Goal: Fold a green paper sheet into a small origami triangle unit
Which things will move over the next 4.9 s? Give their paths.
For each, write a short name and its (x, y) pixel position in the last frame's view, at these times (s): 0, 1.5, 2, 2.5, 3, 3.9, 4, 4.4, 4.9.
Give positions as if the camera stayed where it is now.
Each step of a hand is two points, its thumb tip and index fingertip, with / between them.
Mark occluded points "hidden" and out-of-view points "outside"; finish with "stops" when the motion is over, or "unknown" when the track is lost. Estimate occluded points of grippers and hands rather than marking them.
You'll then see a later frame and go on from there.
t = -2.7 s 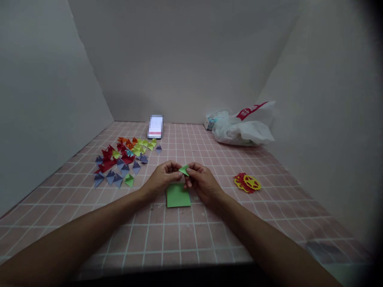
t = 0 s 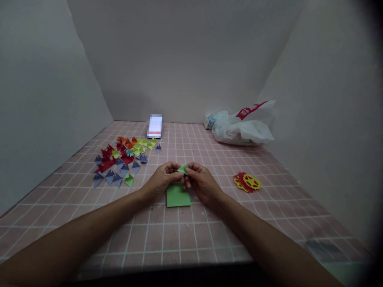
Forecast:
left hand: (185, 175)/(182, 169) (187, 177)/(183, 167) (186, 176)/(182, 168) (181, 171)/(178, 168) (183, 170)/(181, 169) (181, 168)/(179, 170) (181, 168)/(180, 170) (181, 169)/(180, 171) (184, 172)/(181, 174)

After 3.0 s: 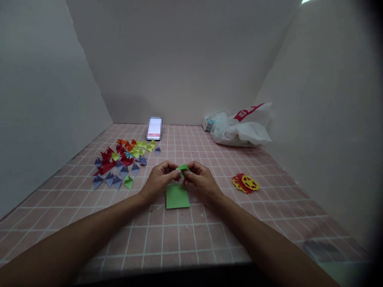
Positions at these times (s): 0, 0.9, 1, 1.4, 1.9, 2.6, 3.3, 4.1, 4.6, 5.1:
small folded green paper: (183, 168) (182, 172) (182, 172) (182, 172) (184, 177) (184, 173) (181, 170) (182, 167) (183, 169) (182, 170)

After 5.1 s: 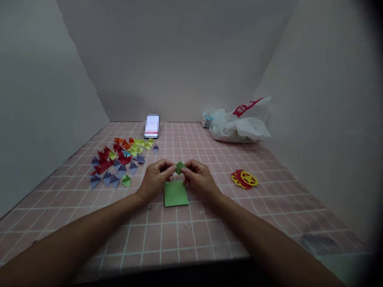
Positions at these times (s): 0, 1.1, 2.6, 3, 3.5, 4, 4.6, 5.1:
small folded green paper: (180, 167) (180, 170) outside outside outside outside outside outside
left hand: (178, 167)/(177, 170) (180, 169)/(176, 175) outside outside outside outside outside outside
right hand: (181, 168)/(183, 172) (181, 168)/(183, 174) outside outside outside outside outside outside

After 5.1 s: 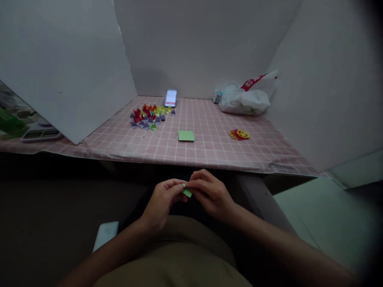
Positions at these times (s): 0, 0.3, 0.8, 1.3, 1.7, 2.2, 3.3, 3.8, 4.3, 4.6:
left hand: (186, 186)/(191, 185) (186, 183)/(189, 185) (185, 183)/(189, 186) (186, 186)/(188, 186) (186, 186)/(188, 190) (188, 186)/(188, 191) (187, 186)/(187, 192) (186, 185)/(187, 191) stops

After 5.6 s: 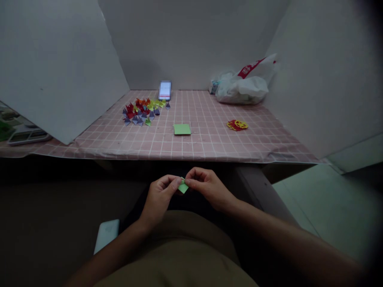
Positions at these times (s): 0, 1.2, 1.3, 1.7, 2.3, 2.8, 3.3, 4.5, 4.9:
right hand: (184, 181)/(188, 183) (185, 181)/(188, 184) (185, 182)/(188, 184) (185, 181)/(187, 185) (185, 181)/(187, 185) (183, 182)/(187, 184) (184, 181)/(187, 185) (183, 186)/(181, 187) (183, 186)/(182, 188)

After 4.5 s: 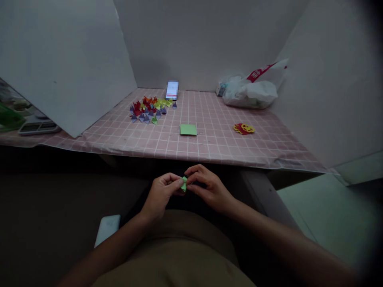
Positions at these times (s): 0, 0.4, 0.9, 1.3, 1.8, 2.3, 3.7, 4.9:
right hand: (188, 186)/(186, 187) (189, 186)/(187, 188) (188, 189)/(187, 190) (190, 185)/(188, 187) (190, 184)/(192, 188) stops

